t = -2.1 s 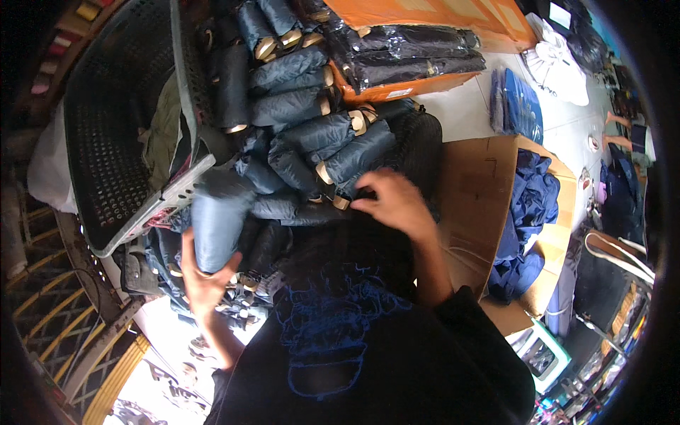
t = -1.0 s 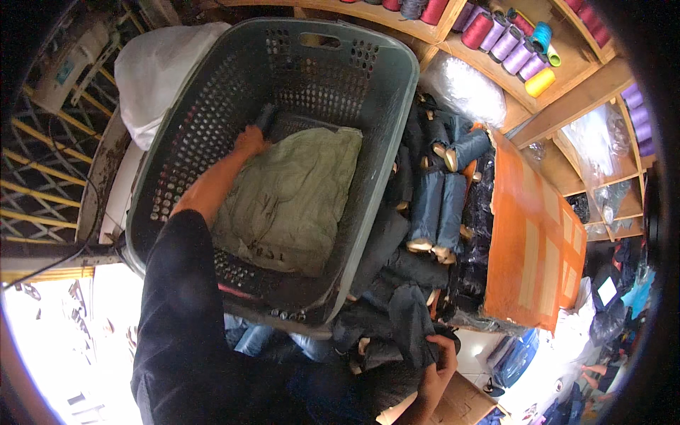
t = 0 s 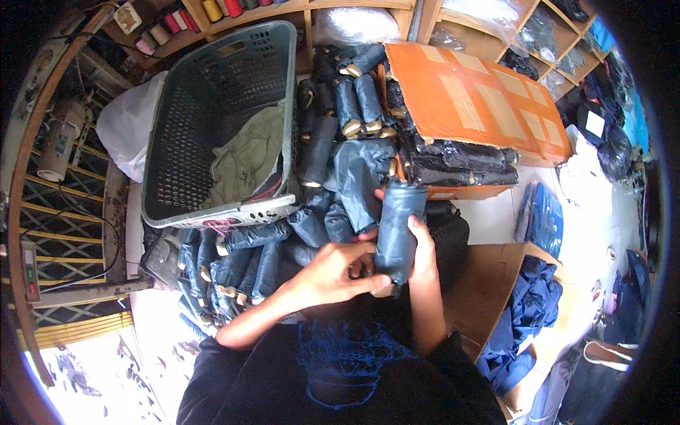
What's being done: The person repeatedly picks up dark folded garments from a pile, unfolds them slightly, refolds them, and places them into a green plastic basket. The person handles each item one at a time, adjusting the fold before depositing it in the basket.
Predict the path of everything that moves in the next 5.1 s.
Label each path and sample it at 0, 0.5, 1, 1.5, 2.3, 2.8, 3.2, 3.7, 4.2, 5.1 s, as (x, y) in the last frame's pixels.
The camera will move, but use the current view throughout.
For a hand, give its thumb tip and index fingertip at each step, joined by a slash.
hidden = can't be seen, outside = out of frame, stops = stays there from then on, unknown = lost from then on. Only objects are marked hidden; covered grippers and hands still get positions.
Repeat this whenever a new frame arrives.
folded dark blue umbrella: (397, 236) (400, 269) (384, 264) (384, 263) (367, 277) (366, 275) (379, 260) (376, 258) (371, 261) (370, 283)
dark blue umbrella sleeve: (359, 178) (354, 224) (343, 212) (355, 231) (358, 238) (340, 208) (342, 228) (338, 217) (330, 213) (338, 212)
left hand: (380, 276)/(371, 253) (348, 236)/(348, 230) (352, 233)/(351, 225) (364, 228)/(368, 209) (354, 233)/(360, 223) (347, 235)/(350, 225) (346, 239)/(339, 235) (353, 253)/(356, 245) (343, 259)/(349, 252) (342, 261)/(346, 252)
right hand: (416, 214)/(378, 197) (409, 255)/(379, 238) (374, 265)/(375, 232) (375, 278)/(376, 230) (367, 295)/(359, 251) (364, 291)/(360, 242) (369, 270)/(370, 231) (373, 269)/(380, 237) (359, 275)/(375, 235) (359, 253)/(366, 248)

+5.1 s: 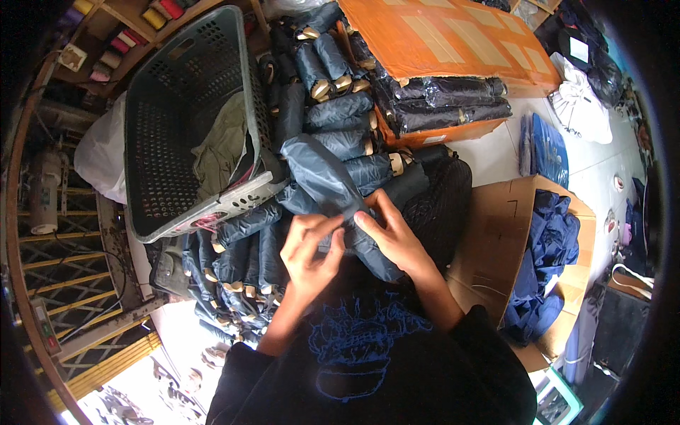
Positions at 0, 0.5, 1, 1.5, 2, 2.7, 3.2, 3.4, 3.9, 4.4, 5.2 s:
folded dark blue umbrella: (372, 248) (373, 241) (359, 245) (362, 242) (358, 240) (362, 237) (367, 241) (369, 238) (365, 236) (372, 235) (372, 240)
dark blue umbrella sleeve: (322, 177) (333, 163) (312, 168) (311, 170) (300, 170) (311, 166) (329, 163) (327, 167) (324, 159) (337, 151) (338, 164)
left hand: (337, 230)/(338, 219) (324, 220)/(324, 219) (321, 194)/(339, 181) (345, 197)/(352, 187) (308, 204)/(330, 157) (345, 218)/(358, 190) (359, 223)/(353, 181) (358, 221)/(349, 185) (333, 214)/(323, 202) (333, 209)/(332, 197) (356, 226)/(338, 167)
right hand: (354, 216)/(363, 210) (367, 201)/(368, 207) (356, 209)/(349, 201) (356, 228)/(349, 223) (356, 236)/(349, 230) (371, 221)/(349, 229) (387, 210)/(350, 252) (390, 206)/(351, 244) (385, 211)/(347, 195) (396, 198)/(346, 216) (393, 217)/(346, 220)

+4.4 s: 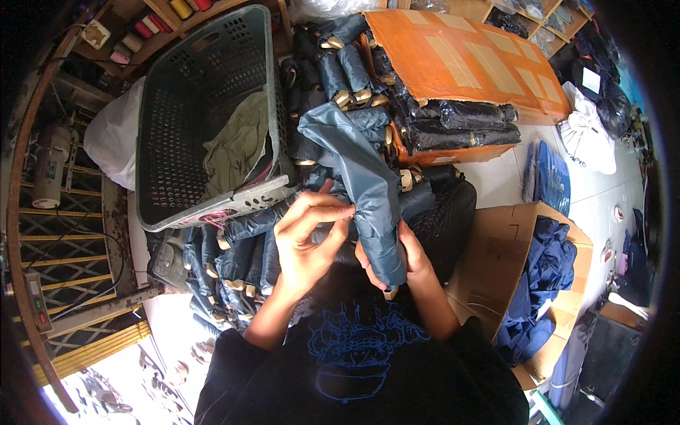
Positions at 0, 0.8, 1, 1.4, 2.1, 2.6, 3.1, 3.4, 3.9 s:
folded dark blue umbrella: (380, 246) (381, 252) (369, 246) (352, 247) (345, 233) (360, 236) (363, 232) (371, 231) (381, 221)
dark blue umbrella sleeve: (356, 163) (356, 176) (340, 180) (317, 194) (310, 180) (338, 178) (334, 184) (352, 179) (376, 179)
left hand: (347, 218)/(349, 207) (368, 236)/(356, 178) (337, 228)/(347, 190) (370, 230)/(364, 209) (356, 229)/(352, 199) (337, 234)/(342, 190) (358, 237)/(340, 194) (354, 237)/(330, 200) (362, 229)/(359, 226)
right hand: (407, 214)/(356, 226) (402, 231)/(357, 230) (387, 240)/(355, 219) (363, 248)/(359, 209) (350, 248)/(350, 246) (381, 244)/(354, 255) (358, 252)/(357, 229) (366, 242)/(363, 225) (367, 231)/(376, 208)

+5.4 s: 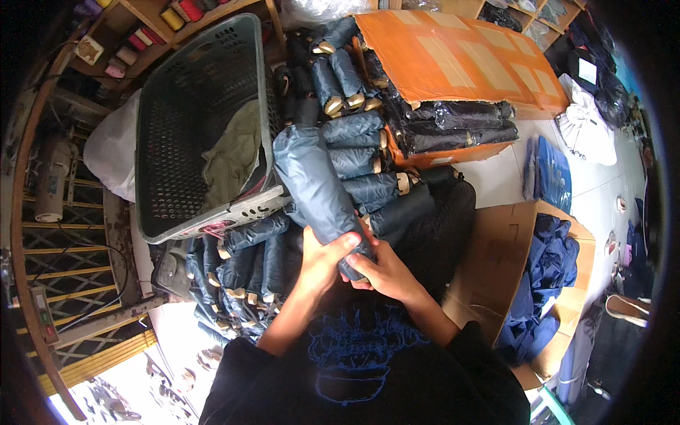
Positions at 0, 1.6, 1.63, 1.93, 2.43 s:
folded dark blue umbrella: (329, 212) (209, 274) (206, 272) (212, 258) (212, 258)
dark blue umbrella sleeve: (319, 193) (207, 270) (205, 268) (211, 254) (211, 254)
left hand: (355, 237)/(356, 219) (224, 285)/(208, 286) (222, 285)/(204, 284) (227, 267)/(211, 259) (319, 256)/(314, 243)
right hand: (347, 257)/(342, 250) (379, 372)/(287, 199) (388, 376)/(298, 209) (466, 361)/(440, 233) (536, 281)/(542, 185)

